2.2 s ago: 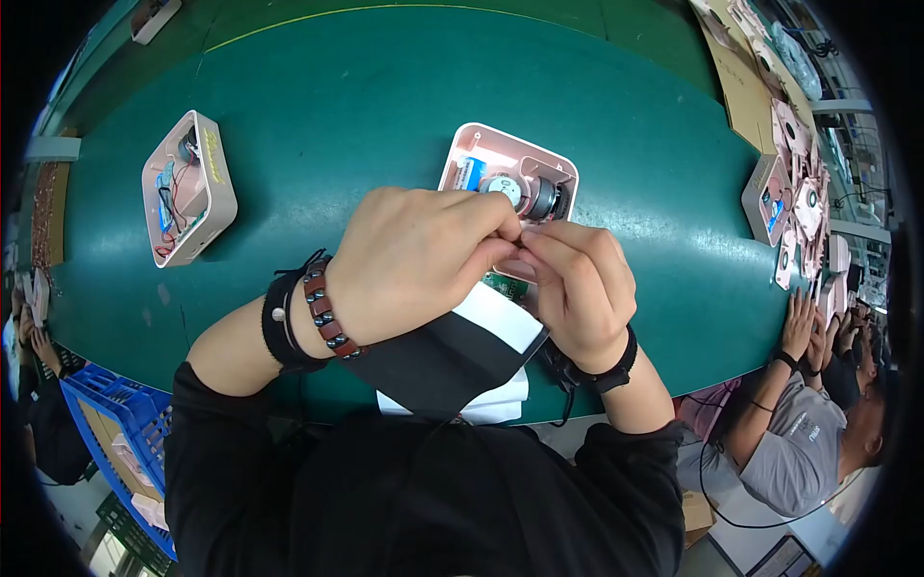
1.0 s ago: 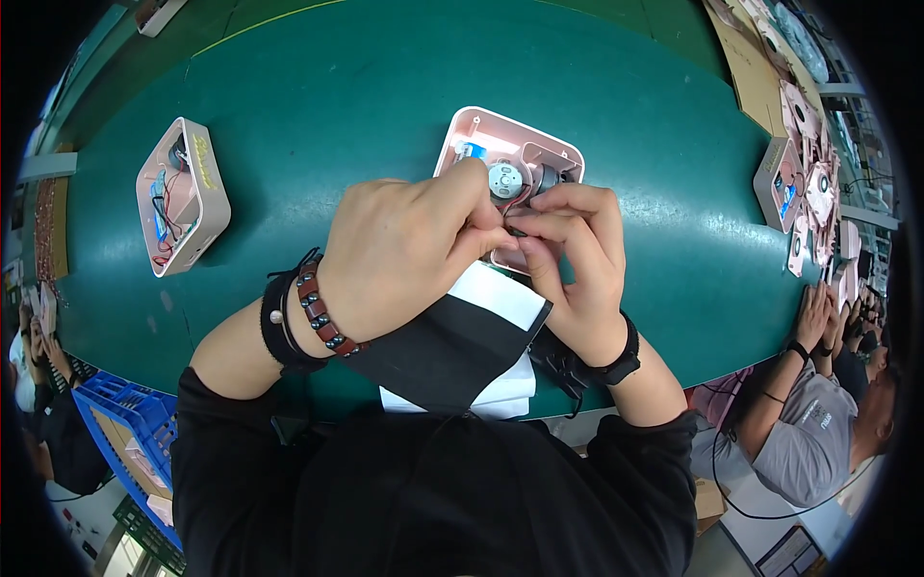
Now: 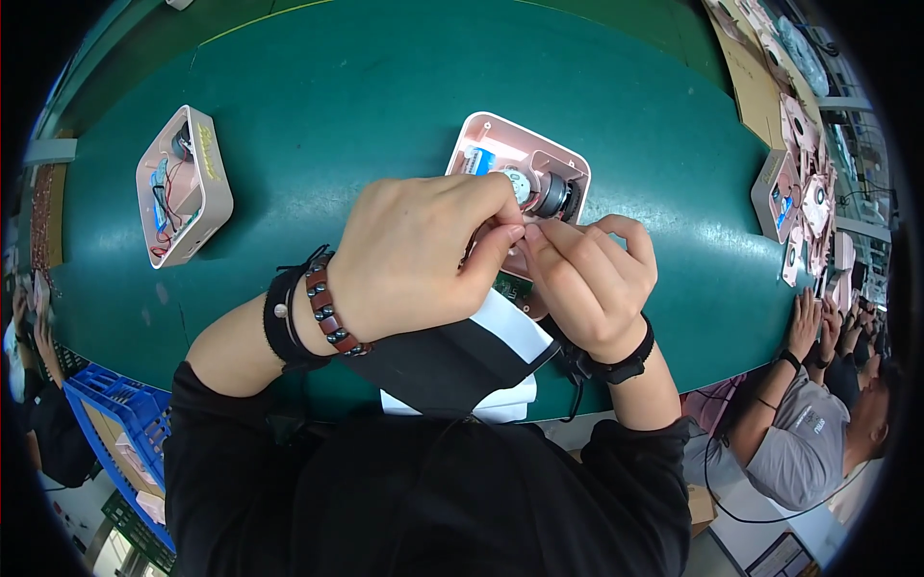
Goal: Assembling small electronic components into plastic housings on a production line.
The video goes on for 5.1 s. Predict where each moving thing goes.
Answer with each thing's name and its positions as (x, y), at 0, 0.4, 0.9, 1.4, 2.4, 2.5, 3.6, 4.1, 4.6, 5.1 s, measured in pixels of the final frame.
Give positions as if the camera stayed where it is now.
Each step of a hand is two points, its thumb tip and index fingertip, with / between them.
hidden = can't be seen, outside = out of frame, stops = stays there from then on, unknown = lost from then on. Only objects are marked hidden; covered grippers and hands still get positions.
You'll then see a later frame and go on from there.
pink plastic housing with electronics: (515, 192) (512, 196) (510, 203) (506, 206) (498, 205) (742, 148) stops
pink plastic housing with electronics: outside outside outside outside outside outside outside outside (531, 152) (531, 152)
sheet of black tape strips: (453, 352) (437, 347) (443, 342) (448, 346) (450, 352) (455, 370) (400, 303) (378, 284) (465, 362) (495, 404)
small black tape piece: (518, 240) (511, 246) (503, 252) hidden hidden (510, 245) hidden hidden hidden hidden
left hand: (499, 231)/(498, 224) (482, 246)/(484, 235) (480, 251)/(476, 239) (464, 254)/(482, 249) (486, 261)/(478, 259) (468, 273)/(469, 266) (403, 194)/(402, 197) (387, 204)/(382, 193) (475, 337)/(467, 291) (483, 375)/(493, 361)
right hand: (528, 251)/(534, 245) (514, 249)/(528, 258) (507, 264)/(519, 260) (517, 262)/(519, 261) (520, 257)/(520, 251) (516, 269)/(520, 250) outside (418, 22)/(395, 14) (640, 251)/(647, 239) (515, 359)/(535, 360)

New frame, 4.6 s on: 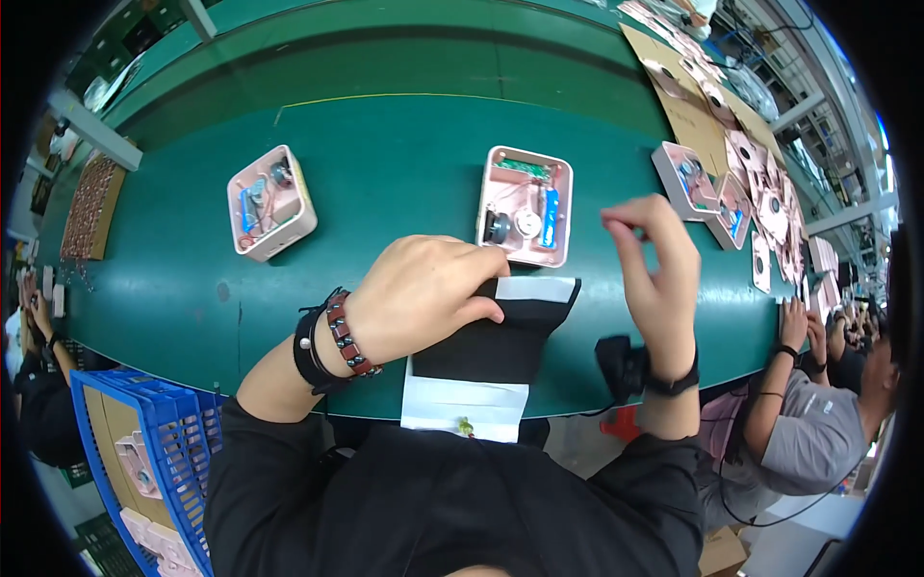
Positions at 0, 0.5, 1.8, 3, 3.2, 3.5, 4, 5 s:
sheet of black tape strips: (488, 332) (512, 373) (512, 306) (508, 288) (506, 286) (507, 286) (510, 289) (495, 277)
small black tape piece: hidden hidden (538, 159) (520, 149) (557, 176) (543, 195) (535, 204) (539, 215)
left hand: (494, 313)/(488, 277) (501, 348)/(507, 338) (520, 211)/(512, 202) (520, 204)/(507, 204) (520, 209)/(509, 207) (520, 207)/(509, 204) (511, 207)/(511, 200) (486, 229)/(483, 218)
right hand: (595, 238)/(595, 226) (524, 339)/(538, 328) (549, 216)/(542, 168) (539, 207)/(522, 154) (551, 199)/(551, 159) (543, 196)/(547, 188) (538, 204)/(540, 195) (543, 221)/(549, 209)

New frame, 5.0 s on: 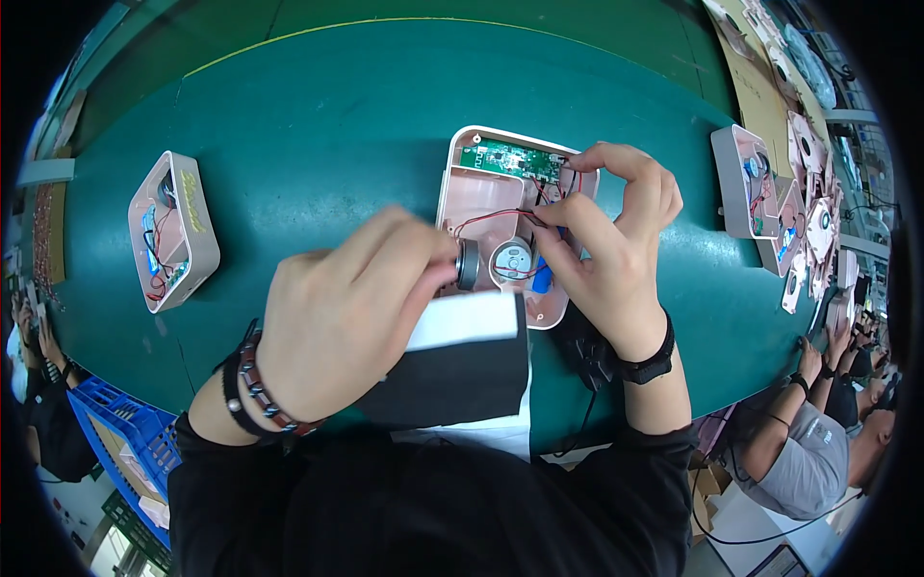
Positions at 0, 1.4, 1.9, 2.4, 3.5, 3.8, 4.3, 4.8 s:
pink plastic housing with electronics: (515, 224) (527, 202) stops
sheet of black tape strips: (448, 361) (480, 358) (490, 358) (491, 357) (494, 366) (491, 369) (484, 341) (486, 334)
left hand: (441, 269)/(434, 255) (506, 206)/(508, 204) (507, 208)/(515, 205) (520, 215)/(510, 205) (513, 227)/(502, 223) (511, 227)/(505, 220) (495, 221)/(499, 218) (484, 209)/(501, 212)
right hand: (541, 226)/(551, 217) (537, 229)/(542, 230) (542, 207)/(556, 209) (540, 202)/(555, 190) (537, 220)/(548, 226) (540, 228)/(551, 240) (530, 225)/(545, 229) (537, 213)/(543, 213)

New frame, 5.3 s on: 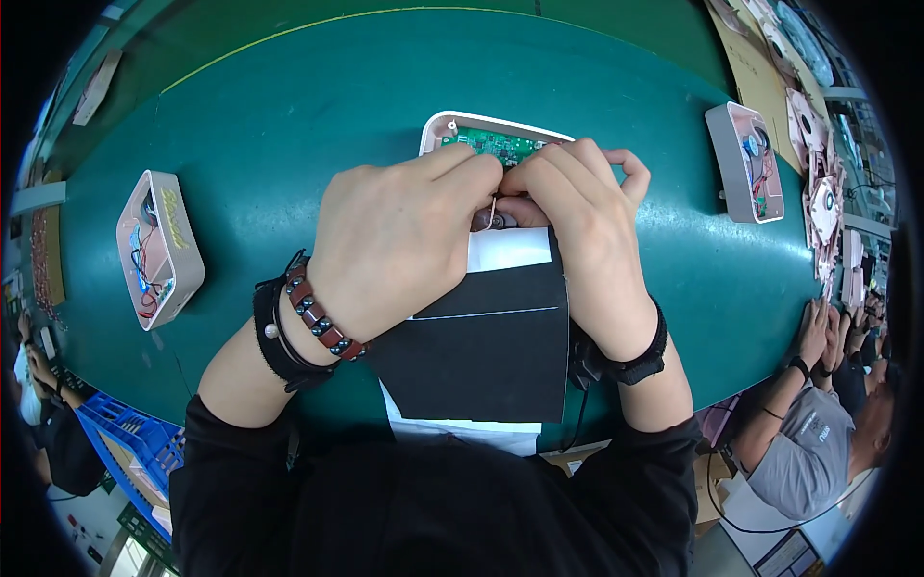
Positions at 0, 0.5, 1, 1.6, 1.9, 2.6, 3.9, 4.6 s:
pink plastic housing with electronics: (498, 188) (497, 188) (499, 191) (481, 215) (676, 127) (773, 183) stops
pink plastic housing with electronics: (97, 88) (97, 88) (97, 88) (97, 88) (97, 88) (97, 88) (485, 207) (489, 189)
sheet of black tape strips: (474, 329) (474, 336) (474, 328) (366, 476) (335, 422) (351, 326) (367, 380) (451, 434)
left hand: (457, 197)/(475, 194) (465, 202)/(472, 191) (466, 194)/(474, 190) (371, 371)/(365, 363) (319, 324)/(322, 324) (340, 211)/(371, 213) (365, 228)/(348, 225) (423, 360)/(420, 332)
right hand: (513, 203)/(512, 194) (521, 205)/(514, 194) (517, 201)/(508, 191) (389, 280)/(372, 240) (599, 148)/(582, 121) (520, 22)/(503, 2) (520, 257)/(526, 239) (501, 362)/(498, 360)

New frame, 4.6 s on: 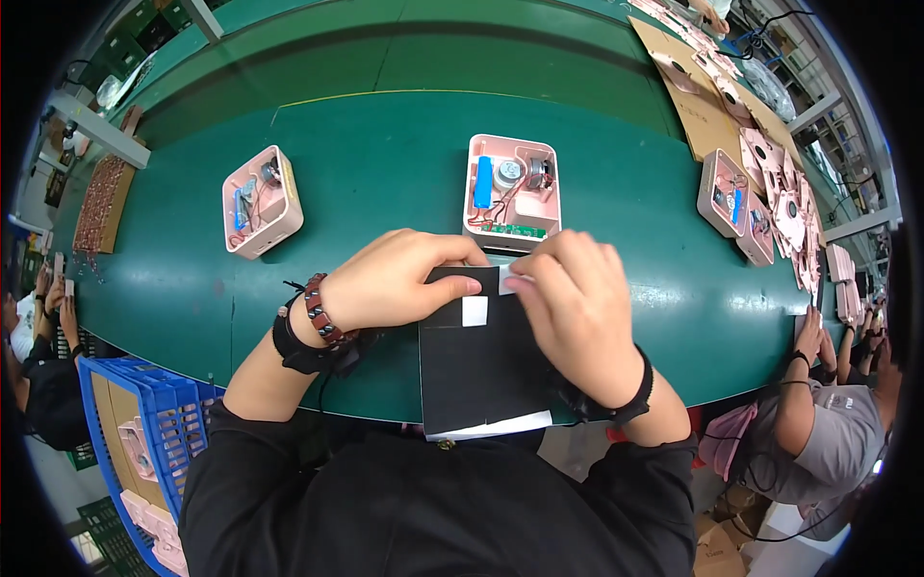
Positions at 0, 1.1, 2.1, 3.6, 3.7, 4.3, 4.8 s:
sheet of black tape strips: (484, 351) (475, 330) (494, 287) stops
small black tape piece: hidden (524, 134) (527, 143) (522, 214) (523, 214) (528, 210) (529, 205)
left hand: (467, 286)/(465, 271) (471, 267)/(489, 266) (503, 219)/(503, 209) (501, 217)/(497, 211) (501, 217)/(497, 211) (502, 214)/(501, 207) (514, 209)/(512, 201)
right hand: (522, 277)/(521, 255) (539, 206)/(536, 134) (531, 217)/(529, 146) (527, 214)/(532, 206) (527, 215)/(532, 205) (539, 210)/(546, 210) (547, 215)/(550, 216)

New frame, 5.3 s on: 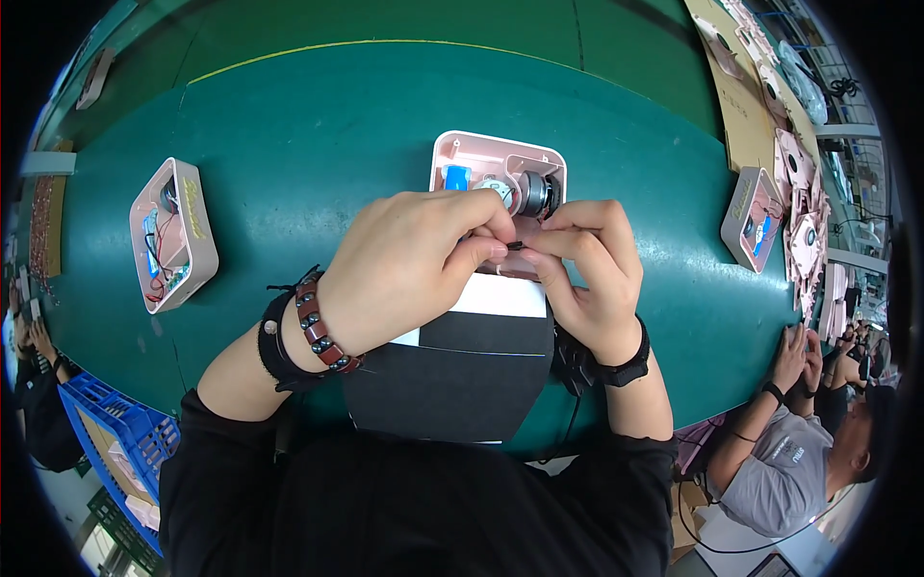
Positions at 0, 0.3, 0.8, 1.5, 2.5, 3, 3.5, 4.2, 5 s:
pink plastic housing with electronics: (498, 211) (498, 211) (498, 211) (498, 211) (498, 211) (499, 215) (489, 221) (493, 225) (490, 231)
left hand: (493, 245)/(493, 233) (505, 253)/(499, 240) (506, 246)/(490, 240) (494, 248)/(489, 241) (491, 244)/(489, 242) (466, 261)/(471, 260) (454, 269)/(456, 266) (449, 276)/(465, 274) (454, 274)/(464, 270)
right hand: (524, 248)/(534, 241) (528, 246)/(538, 240) (523, 251)/(529, 241) (516, 245)/(524, 237) (521, 243)/(528, 259) (514, 264)/(522, 267) (502, 274)/(505, 278) (515, 273)/(506, 280) (501, 268)/(504, 278)

